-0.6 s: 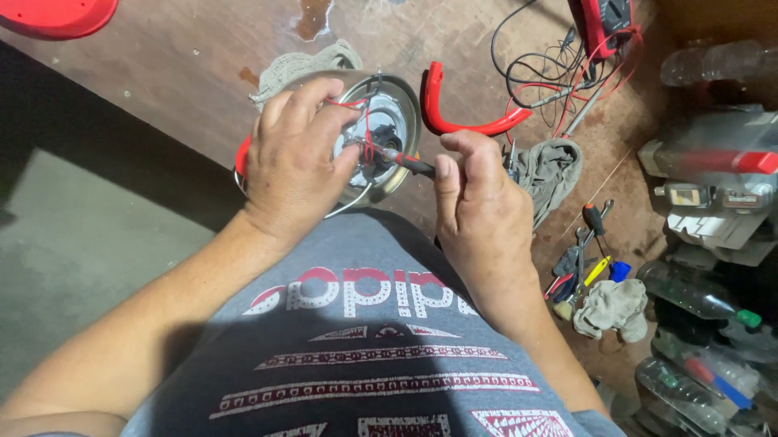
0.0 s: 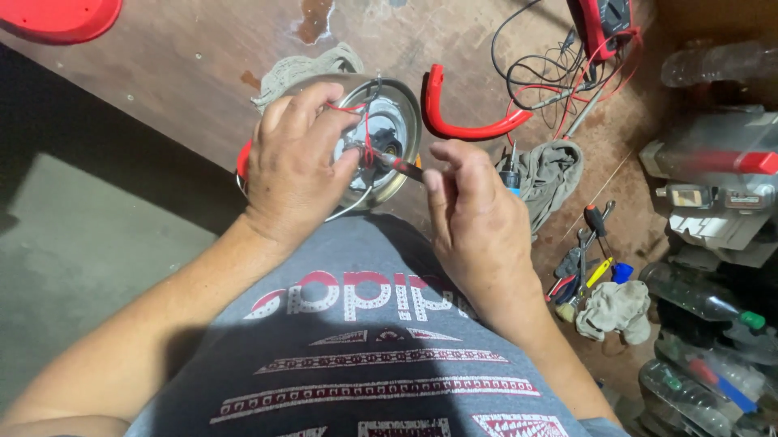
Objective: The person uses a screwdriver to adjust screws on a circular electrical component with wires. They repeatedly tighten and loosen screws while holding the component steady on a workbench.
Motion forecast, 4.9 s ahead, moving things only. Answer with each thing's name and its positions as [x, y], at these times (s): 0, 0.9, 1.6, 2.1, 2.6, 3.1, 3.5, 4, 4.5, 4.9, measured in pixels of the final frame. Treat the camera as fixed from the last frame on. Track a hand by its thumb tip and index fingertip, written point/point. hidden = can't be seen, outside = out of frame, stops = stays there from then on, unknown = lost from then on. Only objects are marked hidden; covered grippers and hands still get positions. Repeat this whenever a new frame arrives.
steel electric kettle body with wires: [362, 143] [360, 137] [359, 140] [358, 141] [349, 144] [343, 142] [345, 146] [339, 136] [311, 105] [309, 106]
socket driver with red and black handle: [411, 170] [416, 176] [411, 170] [407, 170] [402, 185] [391, 179] [392, 187] [452, 133] [400, 96] [376, 30]
left hand: [350, 148]/[351, 120] [344, 143]/[346, 115] [345, 143]/[344, 112] [345, 145]/[343, 116] [351, 158]/[356, 137] [344, 157]/[357, 132] [345, 160]/[358, 135] [323, 142]/[319, 102] [282, 117]/[277, 65] [253, 86]/[276, 64]
right hand: [436, 178]/[436, 149] [425, 201]/[423, 153] [421, 181]/[441, 163] [421, 183]/[449, 182] [422, 203]/[438, 205] [417, 196]/[440, 196] [410, 192]/[428, 201] [466, 161]/[454, 128] [401, 137]/[398, 128] [336, 106]/[361, 49]

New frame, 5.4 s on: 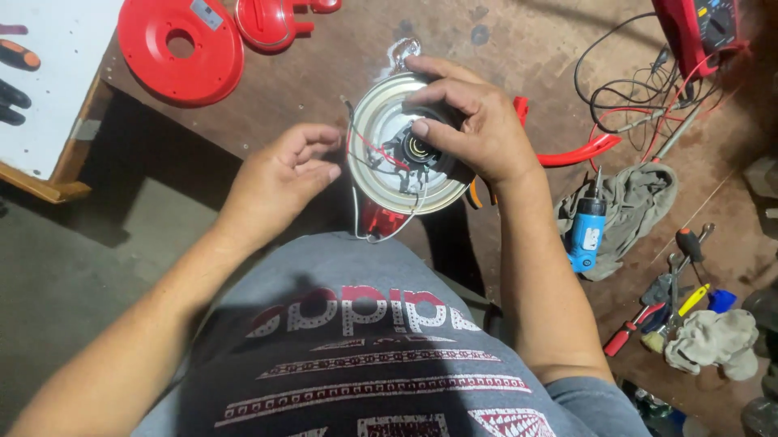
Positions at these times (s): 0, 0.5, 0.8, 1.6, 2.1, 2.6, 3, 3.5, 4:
left hand: [337, 171]/[338, 144] [341, 184]/[345, 171] [370, 161]/[376, 163] [369, 163]/[374, 159] [378, 155]/[367, 151] [391, 155]/[378, 148] [386, 173]/[378, 154] [391, 172]/[383, 165] [390, 166]/[386, 161]
right hand: [414, 126]/[408, 105] [412, 129]/[409, 108] [411, 130]/[409, 109] [413, 131]/[411, 111] [414, 132]/[404, 121] [402, 156]/[406, 152] [406, 157]/[405, 150] [398, 154]/[405, 155] [398, 150]/[404, 151]

